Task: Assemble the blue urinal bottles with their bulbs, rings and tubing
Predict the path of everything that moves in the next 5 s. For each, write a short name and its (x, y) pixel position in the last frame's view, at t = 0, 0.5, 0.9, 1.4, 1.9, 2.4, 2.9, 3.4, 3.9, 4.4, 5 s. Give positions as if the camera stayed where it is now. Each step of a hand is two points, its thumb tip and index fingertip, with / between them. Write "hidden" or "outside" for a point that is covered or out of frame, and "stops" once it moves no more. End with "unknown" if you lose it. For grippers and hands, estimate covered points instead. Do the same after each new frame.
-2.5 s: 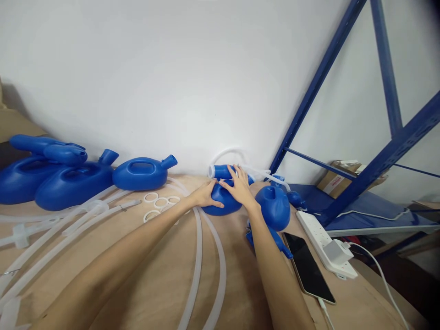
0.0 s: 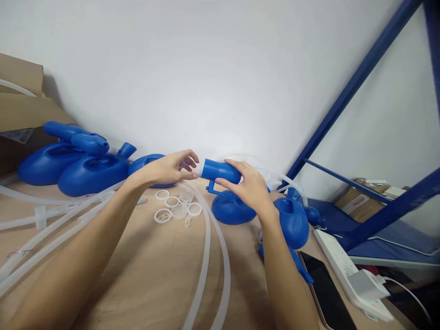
blue bulb with hook handle: (221, 171) (220, 181) (220, 177) (208, 167) (203, 163) (204, 162) (207, 163) (206, 163) (209, 169) (209, 162) (148, 148)
long translucent white tube: (258, 163) (257, 164) (256, 161) (252, 166) (253, 169) (252, 168) (245, 165) (247, 162) (248, 162) (259, 164) (240, 161)
white plastic ring: (200, 168) (196, 181) (182, 181) hidden hidden hidden hidden hidden hidden hidden hidden
left hand: (202, 178)/(199, 168) (198, 191)/(186, 189) (185, 185)/(178, 184) (200, 157)/(197, 154) (193, 147)/(190, 147) (196, 146)/(191, 147) (196, 147)/(193, 147) (206, 162)/(200, 142) (218, 183)/(208, 157) (219, 171)/(200, 155) (149, 154)/(141, 141)
right hand: (217, 176)/(223, 159) (219, 192)/(218, 168) (218, 188)/(223, 162) (216, 180)/(223, 156) (226, 171)/(223, 163) (223, 175)/(222, 162) (225, 184)/(221, 161) (222, 177)/(223, 165) (222, 180)/(230, 170) (246, 168)/(266, 182) (252, 181)/(253, 187)

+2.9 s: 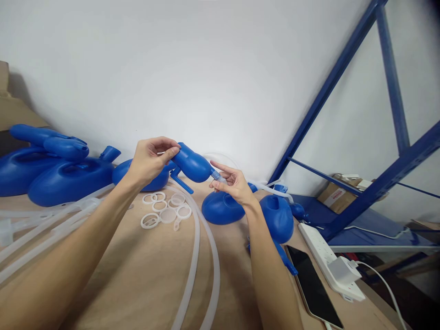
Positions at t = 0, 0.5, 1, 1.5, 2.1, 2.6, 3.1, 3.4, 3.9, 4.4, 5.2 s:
blue bulb with hook handle: (192, 164) (192, 164) (195, 170) (195, 163) (132, 152) (145, 149) (143, 146) (139, 148) (139, 149) (143, 148) (143, 148)
blue urinal bottle: (223, 207) (223, 207) (223, 207) (223, 207) (223, 207) (223, 207) (223, 207) (223, 207) (223, 207) (213, 200) (217, 200)
blue urinal bottle: (141, 177) (141, 177) (141, 177) (141, 177) (141, 177) (141, 177) (149, 168) (151, 167) (155, 167) stops
long translucent white tube: (230, 165) (232, 163) (233, 162) (244, 164) (227, 162) (228, 164) (228, 163) (226, 163) (226, 168) stops
left hand: (181, 148)/(178, 149) (190, 163)/(186, 143) (204, 184)/(193, 158) (205, 172)/(185, 157) (134, 158)/(125, 144) (146, 157)/(140, 144) (143, 162)/(140, 157) (143, 157)/(141, 159) (143, 160)/(139, 159) (144, 163)/(139, 159) (216, 201)/(215, 188)
right hand: (211, 184)/(207, 162) (208, 178)/(210, 166) (208, 181)/(216, 171) (231, 168)/(251, 181) (239, 181)/(240, 186) (233, 187)/(231, 187) (233, 186)/(231, 187) (233, 186)/(230, 186) (232, 186)/(229, 186) (224, 183)/(223, 184) (242, 185)/(242, 177)

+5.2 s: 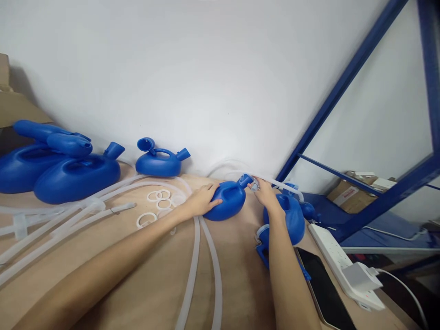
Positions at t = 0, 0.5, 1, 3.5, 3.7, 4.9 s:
blue urinal bottle: (225, 201) (231, 214) (246, 232) (254, 279) (251, 272) (248, 269)
long translucent white tube: (232, 165) (228, 164) (225, 171) (302, 252) (301, 248) (300, 244)
white plastic ring: (247, 177) (243, 176) (231, 181) (250, 199) (253, 199) hidden
left hand: (223, 200)/(222, 186) (231, 221)/(232, 204) (242, 255)/(255, 245) (252, 237)/(262, 236) (250, 209)/(255, 206) (241, 201)/(245, 209)
right hand: (250, 183)/(250, 175) (250, 182)/(247, 171) (245, 173)/(241, 172) (303, 180)/(306, 181) (262, 192)/(259, 179) (247, 218)/(236, 198)

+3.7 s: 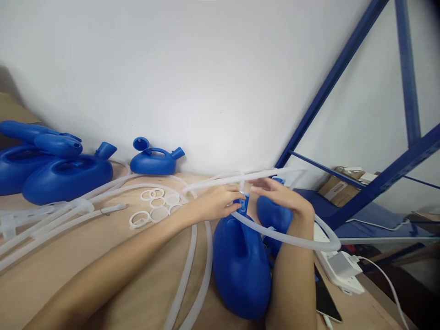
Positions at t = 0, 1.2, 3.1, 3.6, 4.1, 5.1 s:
blue urinal bottle: (241, 264) (243, 265) (239, 260) (233, 239) (231, 236) (228, 231)
long translucent white tube: (289, 239) (289, 237) (273, 256) (274, 267) (270, 264) (269, 266)
white plastic ring: (243, 194) hidden hidden (206, 200) stops
left hand: (240, 204)/(245, 201) (232, 197)/(236, 204) (207, 181)/(203, 182) (199, 208)/(187, 217) (200, 169)/(202, 184) (214, 212)/(196, 213)
right hand: (252, 187)/(250, 176) (237, 213)/(229, 194) (212, 216)/(211, 206) (210, 220)/(205, 196) (209, 216)/(205, 202) (202, 223)/(206, 198)

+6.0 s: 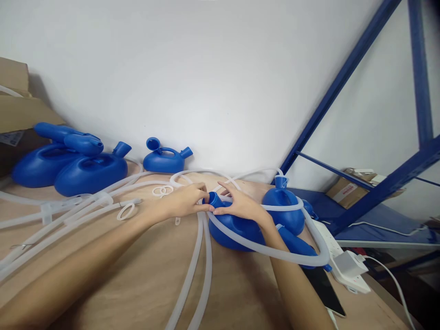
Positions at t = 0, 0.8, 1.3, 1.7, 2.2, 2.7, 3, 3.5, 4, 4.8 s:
blue urinal bottle: (235, 227) (237, 224) (234, 212) (234, 213) (238, 212) stops
blue bulb with hook handle: (296, 245) (296, 245) (296, 245) (279, 239) (245, 196) (219, 189) (219, 192) (188, 182) (153, 165) (123, 172)
long translucent white tube: (275, 254) (284, 255) (291, 257) (254, 269) stops
white plastic ring cap: (278, 228) (278, 228) (278, 228) hidden hidden hidden hidden hidden (182, 170) (170, 185)
left hand: (213, 207)/(205, 208) (210, 193)/(208, 194) (207, 189)/(205, 190) (208, 189)/(203, 191) (240, 211)/(237, 185) (220, 199)/(226, 182) (216, 202)/(229, 185) (191, 193)/(200, 185) (162, 163)/(167, 155) (143, 174)/(150, 168)
right hand: (212, 213)/(217, 182) (262, 178)/(254, 176) (273, 225)/(272, 214) (265, 233)/(262, 220) (253, 174)/(243, 170) (231, 185)/(224, 180) (231, 185)/(225, 187) (211, 176)/(207, 185) (164, 188)/(177, 152) (167, 210)/(169, 174)

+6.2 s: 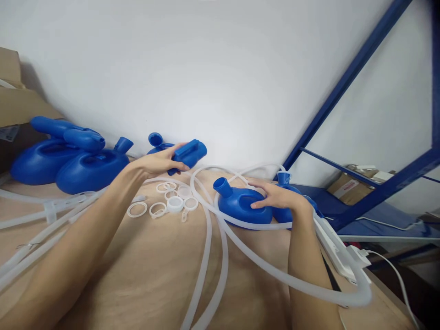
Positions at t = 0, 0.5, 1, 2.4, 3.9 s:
blue urinal bottle: (245, 207) (261, 204) (252, 190) (214, 172) (212, 173)
blue urinal bottle: (285, 206) (285, 206) (285, 206) (262, 218) (270, 233)
blue bulb with hook handle: (188, 155) (240, 153) (254, 160) (219, 152) (220, 152)
left hand: (191, 168)/(191, 144) (230, 168)/(244, 148) (237, 167)/(257, 160) (212, 170)/(205, 161) (271, 219)/(263, 220)
right hand: (248, 205)/(244, 183) (253, 193)/(259, 192) (246, 174)/(253, 176) (269, 209)/(281, 209) (247, 200)/(254, 192)

